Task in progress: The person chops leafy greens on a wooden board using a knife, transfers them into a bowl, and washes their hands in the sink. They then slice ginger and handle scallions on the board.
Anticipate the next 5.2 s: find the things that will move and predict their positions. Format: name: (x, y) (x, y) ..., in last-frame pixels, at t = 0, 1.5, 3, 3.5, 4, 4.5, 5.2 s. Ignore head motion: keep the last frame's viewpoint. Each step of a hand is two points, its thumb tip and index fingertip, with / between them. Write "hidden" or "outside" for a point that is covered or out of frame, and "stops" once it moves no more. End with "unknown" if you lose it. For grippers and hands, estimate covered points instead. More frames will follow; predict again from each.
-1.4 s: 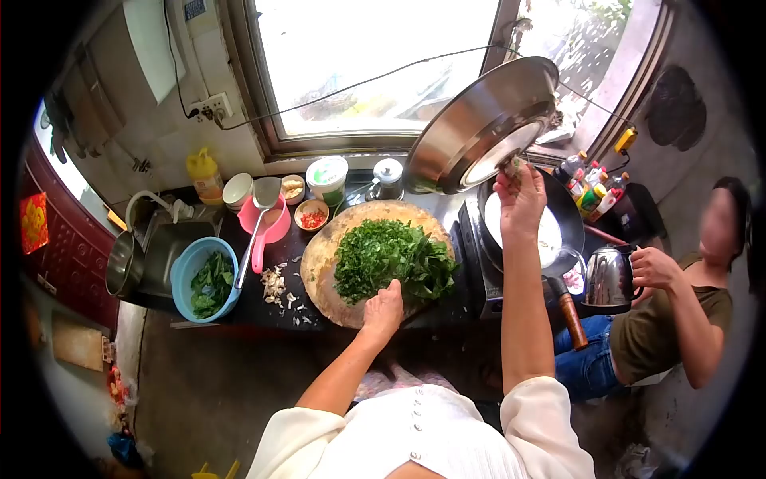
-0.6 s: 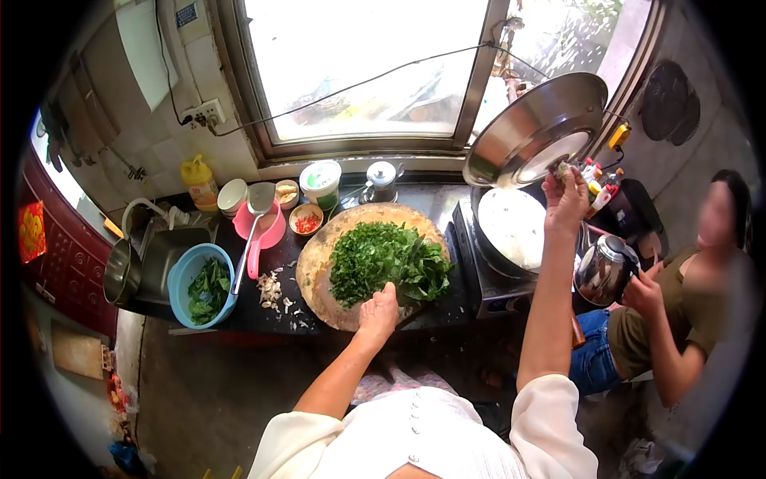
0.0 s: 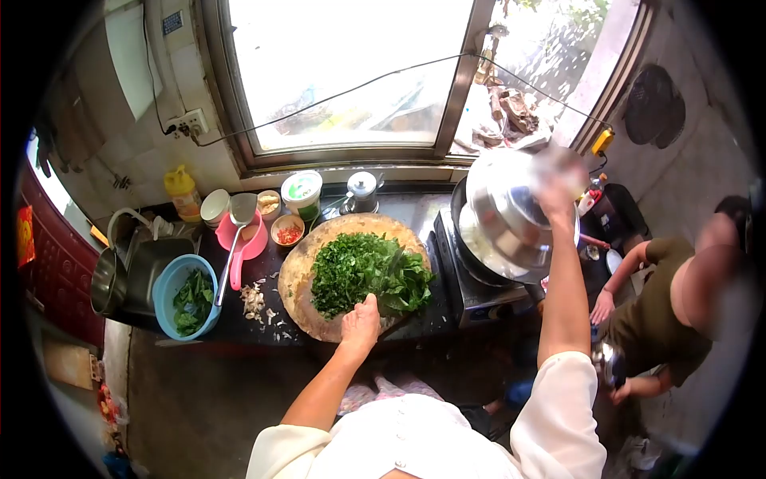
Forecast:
steel wok lid: (521, 216) (504, 227) stops
kitchen cleaver: (387, 274) (359, 278) (378, 271) (382, 252) (383, 259) (384, 260) (383, 248)
pile of chopped leafy greens: (370, 275) (350, 275) (361, 265) (360, 262) (361, 260) stops
left hand: (370, 313)/(368, 307) (349, 308)/(345, 305) (375, 297)/(368, 294) (375, 285)/(371, 283) (378, 290)/(372, 287) (378, 290)/(372, 289) (374, 282)/(367, 283)
right hand: (538, 186)/(544, 175) (390, 299)/(387, 275) (404, 257)/(396, 247) (394, 260)/(393, 254) stops

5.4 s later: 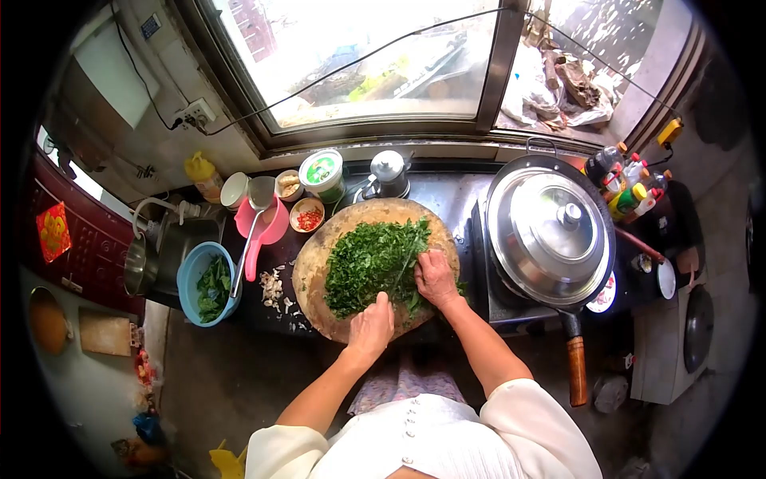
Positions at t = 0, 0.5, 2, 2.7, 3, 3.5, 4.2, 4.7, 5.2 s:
kitchen cleaver: (402, 267) (391, 255) (400, 248) (400, 249) (399, 265) (401, 270) (398, 251) (395, 265) (408, 255)
left hand: (389, 305)/(381, 304) (383, 291)/(376, 290) (385, 287)/(381, 284) (386, 284)/(382, 281) (381, 302)/(378, 296) (381, 306)/(378, 301) (389, 284)/(380, 285) (384, 302)/(374, 302) (397, 287)/(390, 285)
right hand: (421, 267)/(420, 261) (406, 303)/(419, 267) (421, 262)/(417, 256) (422, 270)/(413, 261) (425, 269)/(415, 258) (428, 272)/(417, 258) (422, 284)/(415, 264) (425, 268)/(433, 247) (427, 275)/(424, 266)

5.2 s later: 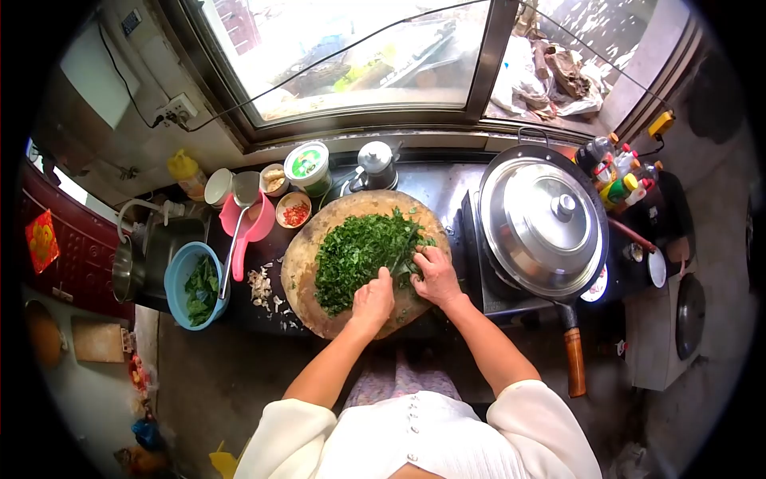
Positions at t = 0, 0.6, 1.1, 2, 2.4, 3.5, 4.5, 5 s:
kitchen cleaver: (400, 249) (405, 250) (403, 253) (405, 266) (404, 248) (401, 256) (405, 264) (405, 267)
left hand: (389, 281)/(382, 280) (391, 285)/(389, 280) (389, 289)/(386, 283) (391, 302)/(385, 299) (394, 281)/(386, 281) (389, 291)/(382, 288) (391, 297)/(382, 296) (392, 300)/(383, 300)
right hand: (420, 269)/(417, 260) (419, 269)/(415, 260) (421, 269)/(417, 258) (430, 275)/(423, 262) (412, 288)/(418, 263) (420, 265)/(415, 260) stops

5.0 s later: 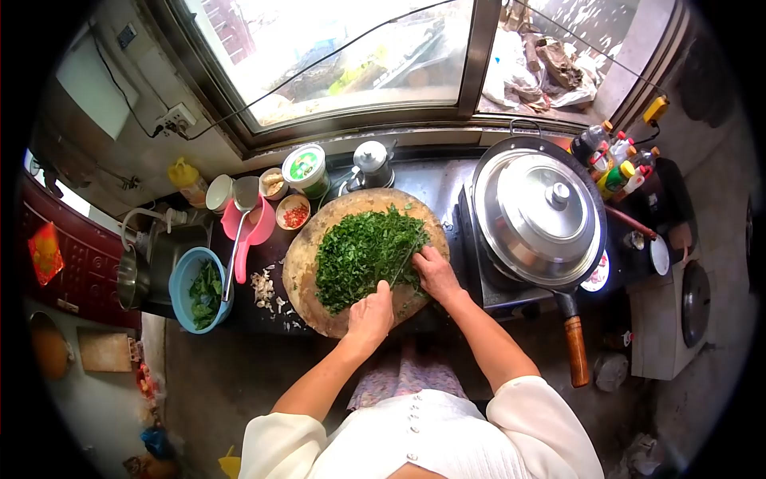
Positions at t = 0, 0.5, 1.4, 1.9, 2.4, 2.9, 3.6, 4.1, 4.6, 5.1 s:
kitchen cleaver: (402, 262) (406, 265) (393, 254) (387, 253) (405, 266) (400, 261) (401, 261) (397, 257) (406, 269) (402, 264)
right hand: (419, 265)/(418, 263) (420, 270)/(418, 265) (422, 280)/(419, 264) (415, 250)/(415, 239) (423, 277)/(420, 273) (416, 278)/(411, 272) (420, 280)/(416, 274) (416, 281)/(411, 272) (421, 287)/(416, 276) (433, 292)/(428, 281)

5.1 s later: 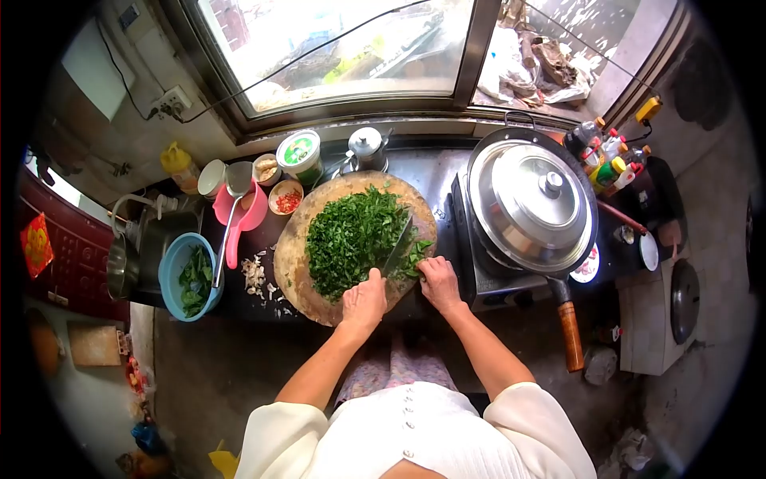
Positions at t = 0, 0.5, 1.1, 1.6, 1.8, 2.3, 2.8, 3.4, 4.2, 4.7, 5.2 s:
kitchen cleaver: (396, 248) (390, 250) (395, 258) (401, 261) (399, 261) (376, 273) (366, 261) (369, 242) (392, 234) (397, 240) (368, 234)
left hand: (385, 280)/(375, 281) (378, 285)/(367, 288) (384, 289)/(375, 292) (383, 292)/(374, 293) (385, 292)/(375, 293) (358, 308)/(349, 309) (362, 299)/(352, 303) (365, 273)/(355, 276) (387, 268)/(377, 268) (389, 274)/(379, 275) (358, 267)/(348, 268)
right hand: (427, 277)/(421, 266) (410, 269)/(406, 264) (411, 275)/(408, 271) (418, 277)/(421, 270) (417, 280)/(419, 270) (403, 235)/(375, 204) (400, 260)/(395, 232) (407, 253)/(398, 238) (408, 260)/(403, 247) (411, 263)/(411, 257) (409, 266)/(408, 254)

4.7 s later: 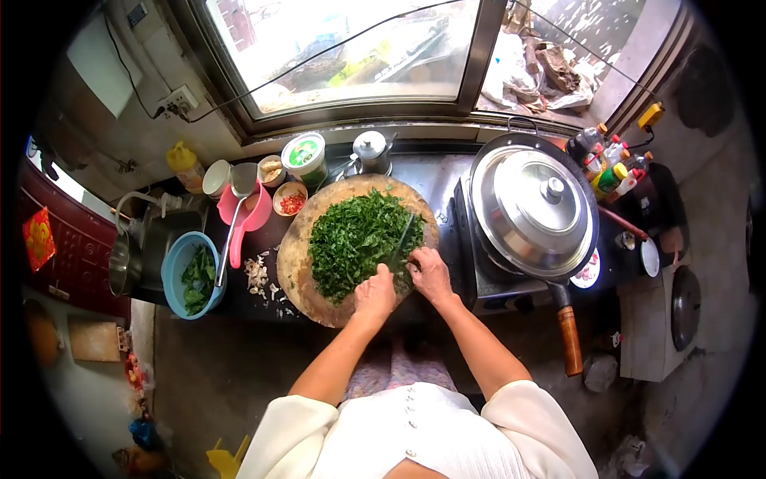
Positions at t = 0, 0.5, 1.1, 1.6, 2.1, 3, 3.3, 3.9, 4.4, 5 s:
kitchen cleaver: (400, 243) (371, 237) (384, 259) (401, 275) (384, 264) (322, 304) (308, 304) stops
left hand: (391, 276)/(381, 277) (360, 269)/(350, 270) (372, 291)/(363, 292) (382, 301)/(373, 302) (365, 294)/(354, 292) (338, 311)/(335, 295) (208, 287)/(209, 281) (217, 274)/(201, 254) (198, 302)/(198, 283) (198, 282)/(190, 264)
right hand: (412, 266)/(413, 260) (411, 269)/(410, 257) (415, 275)/(419, 261) (422, 277)/(425, 269) (428, 278)/(433, 273) (379, 253)/(380, 248) (311, 251)/(308, 247) (204, 303)/(217, 309) (215, 291)/(220, 293) (217, 290)/(220, 290)

